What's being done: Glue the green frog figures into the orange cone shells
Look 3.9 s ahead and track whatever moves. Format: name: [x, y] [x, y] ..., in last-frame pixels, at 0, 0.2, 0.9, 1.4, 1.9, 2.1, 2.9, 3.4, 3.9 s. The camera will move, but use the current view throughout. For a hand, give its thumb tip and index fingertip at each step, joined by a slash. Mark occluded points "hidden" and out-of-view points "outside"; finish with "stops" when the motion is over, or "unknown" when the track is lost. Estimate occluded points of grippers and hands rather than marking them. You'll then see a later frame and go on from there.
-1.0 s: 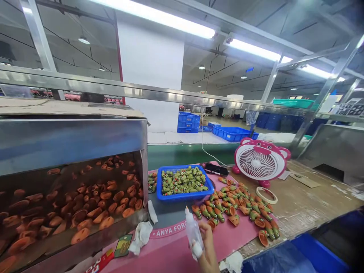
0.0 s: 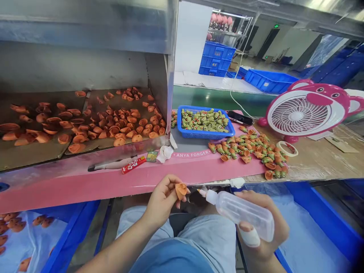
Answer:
clear plastic glue bottle: [242, 213] [230, 218] [226, 211] [223, 213] [219, 212] [219, 212] stops
right hand: [239, 221]/[239, 197] [226, 227]/[232, 200] [223, 217]/[229, 196] [219, 222]/[225, 198] [217, 220]/[221, 198] [216, 219]/[220, 197] stops

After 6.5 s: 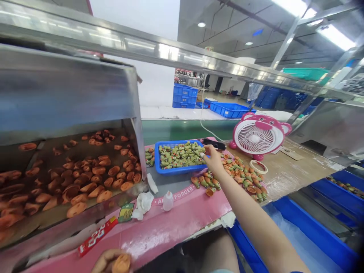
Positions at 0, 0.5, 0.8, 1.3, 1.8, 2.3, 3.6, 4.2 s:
orange cone shell: hidden [159, 260] [161, 267] [162, 270] [164, 270] [165, 263] [169, 260] [169, 258]
green frog figure: hidden [173, 257] [173, 265] [173, 266] [175, 267] [176, 259] [180, 253] [182, 252]
right hand: [201, 153]/[201, 149] [182, 265]/[169, 251] outside/[172, 263] outside/[170, 266] outside/[173, 269] [184, 267]/[173, 260] [191, 256]/[179, 252] [188, 259]/[181, 251]

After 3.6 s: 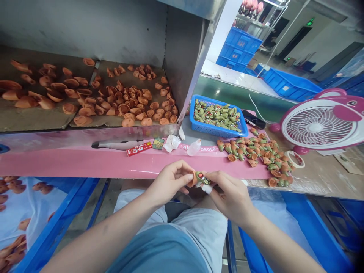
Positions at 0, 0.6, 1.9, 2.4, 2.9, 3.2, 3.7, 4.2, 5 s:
orange cone shell: [192, 179] [193, 178] [192, 193] [193, 194] [195, 180] [192, 178] [195, 179] stops
green frog figure: [202, 179] [204, 179] [204, 188] [205, 190] [206, 184] [204, 185] [205, 186] [206, 188] [208, 189]
left hand: [195, 176]/[194, 175] [184, 170]/[190, 168] [197, 177]/[193, 200] [197, 179]/[197, 195] [189, 184]/[198, 172] [189, 178]/[194, 174] [197, 185]/[196, 169] [199, 187]/[198, 171] [195, 187]/[200, 168]
right hand: [210, 184]/[203, 178] [208, 185]/[204, 177] [210, 195]/[204, 186] [210, 196]/[204, 187] [209, 187]/[211, 188] [204, 192]/[204, 179] [206, 192]/[206, 185] [207, 194]/[208, 191] [208, 195]/[208, 185]

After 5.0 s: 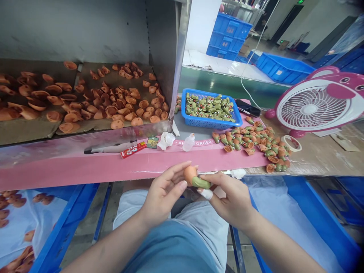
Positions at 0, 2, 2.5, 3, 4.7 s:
clear plastic glue bottle: [189, 143] [189, 143] [189, 143] [189, 143] [201, 139]
pile of assembled frog-and-cone figures: [254, 141] [265, 142] [272, 143] [266, 138] [271, 143]
right hand: [203, 188]/[202, 179] [233, 134]/[236, 129] [240, 129]/[243, 123] [238, 136]/[238, 131] [197, 144]/[201, 136]

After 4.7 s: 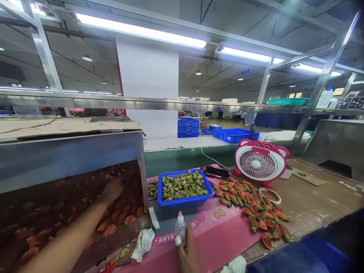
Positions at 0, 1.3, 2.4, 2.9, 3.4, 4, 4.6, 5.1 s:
clear plastic glue bottle: [180, 230] outside outside outside outside outside outside outside
left hand: [128, 180]/[128, 179] outside outside outside outside outside outside outside
right hand: [179, 238]/[182, 224] outside outside outside outside outside outside outside

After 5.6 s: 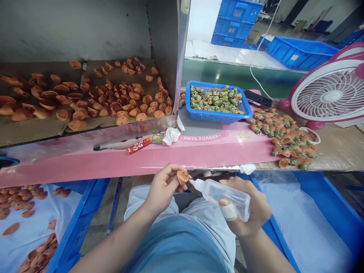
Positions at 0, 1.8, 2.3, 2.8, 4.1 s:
clear plastic glue bottle: [224, 198] [197, 134] stops
orange cone shell: [183, 177] hidden hidden hidden [192, 170]
green frog figure: hidden hidden hidden [224, 111] [201, 170]
right hand: [219, 200]/[224, 188] [225, 110]/[229, 110] [214, 107]/[216, 104] [226, 106]/[226, 109] [199, 178]/[202, 170]

